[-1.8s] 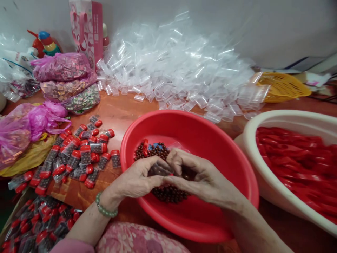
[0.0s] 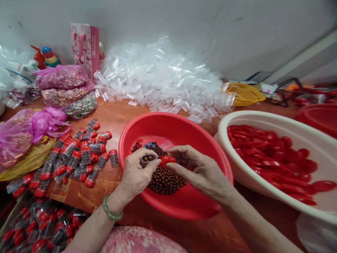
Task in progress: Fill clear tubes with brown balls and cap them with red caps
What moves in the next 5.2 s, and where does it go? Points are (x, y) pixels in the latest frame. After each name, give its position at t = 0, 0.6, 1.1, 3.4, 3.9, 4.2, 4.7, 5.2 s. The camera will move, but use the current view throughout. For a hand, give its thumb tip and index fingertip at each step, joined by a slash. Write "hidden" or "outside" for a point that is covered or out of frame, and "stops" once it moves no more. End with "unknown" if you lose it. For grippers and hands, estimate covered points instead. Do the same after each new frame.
clear plastic tube: (148, 160) (153, 162) (154, 164) (129, 171) (118, 170) (113, 170) (106, 169) (106, 169)
red cap: (166, 161) (175, 149) (157, 155) (135, 168) (123, 166) (118, 165) (111, 164) (111, 164)
left hand: (159, 160)/(158, 159) (166, 166)/(164, 161) (174, 172)/(172, 163) (124, 164)/(136, 167) (110, 158)/(109, 155) (119, 159)/(121, 154) (133, 158)/(138, 157) (138, 158)/(141, 158)
right hand: (168, 164)/(166, 155) (174, 151)/(174, 144) (157, 156)/(160, 152) (147, 169)/(134, 156) (142, 144)/(139, 142) (143, 138)/(142, 136) (157, 156)/(155, 155) (174, 154)/(173, 147)

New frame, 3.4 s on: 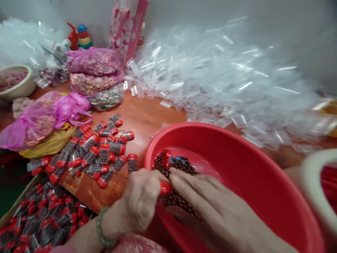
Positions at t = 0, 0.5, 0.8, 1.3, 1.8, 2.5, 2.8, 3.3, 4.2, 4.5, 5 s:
clear plastic tube: (157, 190) (139, 181) (131, 178) (121, 173) stops
red cap: (165, 188) (146, 177) (138, 173) (127, 167) stops
clear plastic tube: hidden hidden hidden hidden (199, 171) (199, 158) (193, 152) (197, 160) (210, 190) (206, 199) (196, 180)
left hand: (157, 184)/(170, 190) (130, 162)/(130, 157) (145, 169)/(148, 165) (165, 175)/(173, 177) (172, 176)/(176, 178) (170, 177)/(176, 179) (170, 177)/(176, 180) (173, 178)/(177, 181) (214, 201)/(226, 191) (230, 211)/(216, 211) (206, 191)/(212, 187)
right hand: (185, 198)/(172, 177) (171, 153)/(166, 150) (173, 146)/(171, 143) (188, 173)/(184, 170) (212, 176)/(211, 167) (197, 171)/(196, 162) (195, 162)/(189, 162) (176, 197)/(165, 192) (218, 204)/(200, 188) (220, 208)/(213, 202) (207, 199)/(214, 201)

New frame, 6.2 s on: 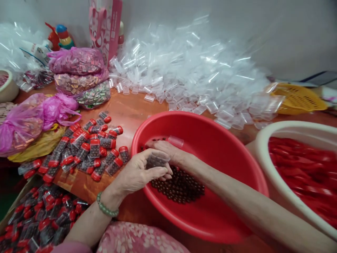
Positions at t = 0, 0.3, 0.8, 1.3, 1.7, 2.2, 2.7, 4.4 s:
clear plastic tube: (157, 160) (155, 156) (154, 154) (156, 158) (163, 161) (169, 165) (176, 166) (141, 167)
red cap: (167, 145) (175, 146) (179, 160) (170, 163) (179, 156) (173, 156) (178, 158) (145, 163)
left hand: (173, 172)/(168, 160) (173, 167)/(166, 159) (174, 167)/(164, 159) (169, 166)/(166, 161) (177, 171)/(173, 165) (180, 177)/(179, 173) (186, 175)/(184, 174) (133, 155)/(139, 173)
right hand: (145, 153)/(148, 152) (173, 137)/(172, 129) (189, 161)/(184, 149) (175, 168)/(162, 159) (182, 157)/(172, 149) (180, 160)/(174, 156) (184, 161)/(180, 157) (162, 173)/(155, 153)

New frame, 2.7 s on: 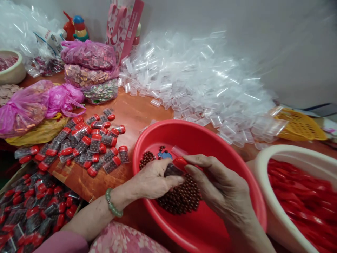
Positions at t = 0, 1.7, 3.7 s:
clear plastic tube: (173, 171) (139, 168) (111, 168)
red cap: (180, 163) (145, 163) (118, 163)
clear plastic tube: (179, 152) (179, 152) (163, 176)
left hand: (186, 181)/(183, 179) (136, 153)/(140, 172) (158, 178)/(156, 161)
right hand: (185, 166)/(182, 162) (161, 176)/(157, 155) (158, 162)/(165, 173)

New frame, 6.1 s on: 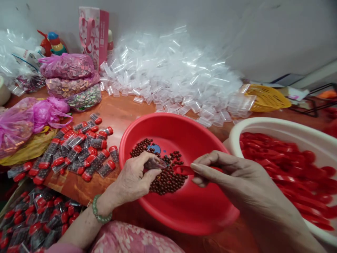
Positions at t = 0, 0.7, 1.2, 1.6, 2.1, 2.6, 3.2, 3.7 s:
clear plastic tube: (155, 164) (145, 155) (141, 156) (153, 164) (157, 159) (151, 153) (153, 151) (152, 157)
red cap: (184, 170) (170, 164) (170, 160) (170, 156) (171, 150) (164, 142) (168, 134) (154, 146)
left hand: (159, 169)/(162, 167) (159, 161)/(151, 156) (159, 164)/(151, 157) (180, 176)/(163, 166) (183, 167)/(176, 163) (155, 146)/(160, 153) (152, 138)/(167, 148) (165, 159)/(161, 166)
right hand: (188, 164)/(195, 172) (168, 169)/(169, 164) unknown

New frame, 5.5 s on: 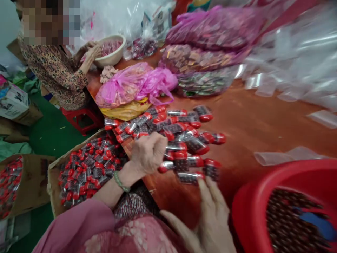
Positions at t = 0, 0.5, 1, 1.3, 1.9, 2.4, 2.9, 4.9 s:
pile of filled red-capped tubes: (176, 139) (165, 139) (167, 132) (164, 132) (167, 129) (165, 128) (171, 112) (171, 112)
bunch of empty clear tubes: (287, 156) (287, 156) (287, 156) (287, 156) (287, 156) (287, 156) hidden outside
right hand: (170, 209)/(208, 180) (162, 175)/(195, 153) (155, 168)/(179, 145) (152, 167)/(175, 143) (147, 156)/(171, 138) (148, 159)/(171, 141) unknown

